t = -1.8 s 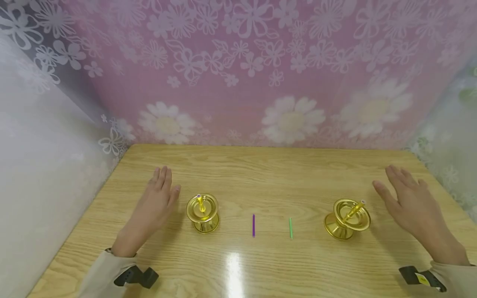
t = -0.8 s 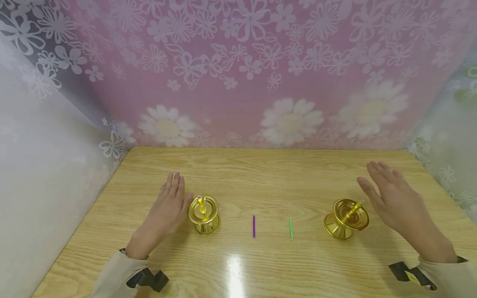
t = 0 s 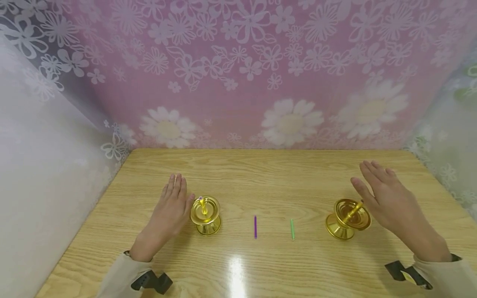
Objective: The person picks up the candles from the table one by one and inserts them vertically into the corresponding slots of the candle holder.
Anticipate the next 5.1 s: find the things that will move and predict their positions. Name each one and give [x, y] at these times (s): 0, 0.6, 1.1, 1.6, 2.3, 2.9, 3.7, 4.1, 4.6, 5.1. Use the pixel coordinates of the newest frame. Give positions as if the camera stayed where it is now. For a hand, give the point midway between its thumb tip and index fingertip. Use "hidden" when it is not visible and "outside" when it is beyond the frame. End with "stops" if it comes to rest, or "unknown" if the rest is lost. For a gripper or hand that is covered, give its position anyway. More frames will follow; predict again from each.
right hand: [363, 172] [354, 172] [351, 171] [347, 172] [332, 176] [324, 177] [309, 186] [304, 191] [291, 204] [277, 214]

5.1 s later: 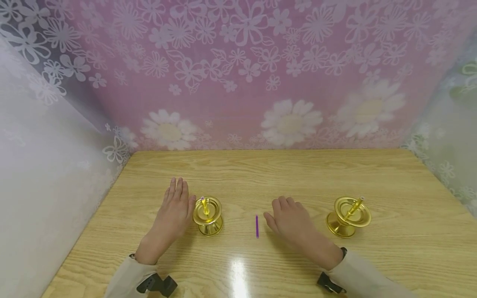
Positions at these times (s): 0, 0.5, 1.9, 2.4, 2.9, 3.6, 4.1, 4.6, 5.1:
purple candle: [257, 226] [257, 226] hidden hidden hidden [250, 208] [245, 202] [239, 199] [235, 198]
right hand: [278, 213] [268, 218] [267, 222] [268, 224] [266, 223] [263, 213] [255, 206] [249, 204] [242, 200]

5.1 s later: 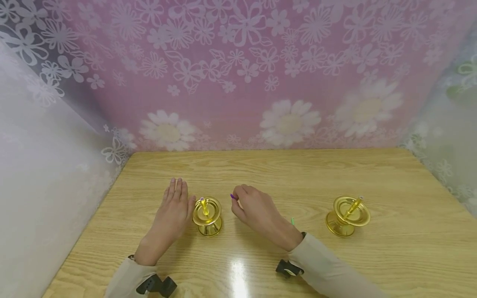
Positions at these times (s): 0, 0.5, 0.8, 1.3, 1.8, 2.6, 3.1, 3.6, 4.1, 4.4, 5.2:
purple candle: [234, 198] [227, 190] [224, 182] [215, 180] [206, 188] [201, 189] stops
right hand: [241, 201] [232, 192] [229, 185] [219, 182] [210, 185] [205, 186] [205, 185] [204, 187] [204, 189] stops

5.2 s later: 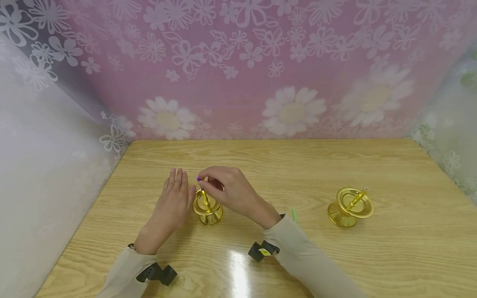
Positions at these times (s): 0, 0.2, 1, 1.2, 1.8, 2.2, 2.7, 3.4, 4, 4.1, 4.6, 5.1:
right hand: [204, 182] [204, 182] [204, 183] [204, 183] [205, 183] [205, 183] [211, 183] [229, 177] [249, 171] [253, 170] [272, 165] [284, 162]

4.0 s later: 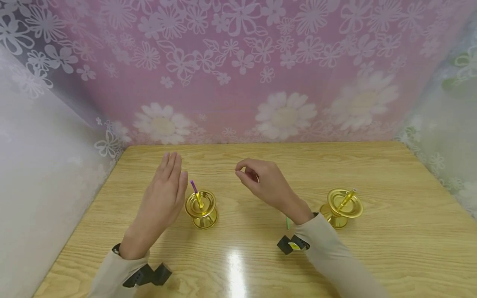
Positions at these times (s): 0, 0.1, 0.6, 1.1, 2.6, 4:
left hand: [189, 164] [189, 162] [199, 155] [215, 158] [270, 191] [283, 210]
right hand: [242, 173] [245, 172] [264, 167] [276, 165] [335, 158] [350, 169]

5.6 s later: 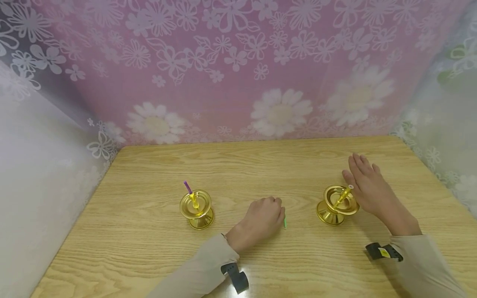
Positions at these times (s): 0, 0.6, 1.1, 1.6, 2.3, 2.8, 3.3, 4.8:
green candle: [285, 221] [285, 221] hidden hidden hidden hidden hidden [289, 202]
left hand: [283, 211] [281, 211] [285, 212] [284, 213] [285, 215] [285, 213] [286, 214] [295, 205]

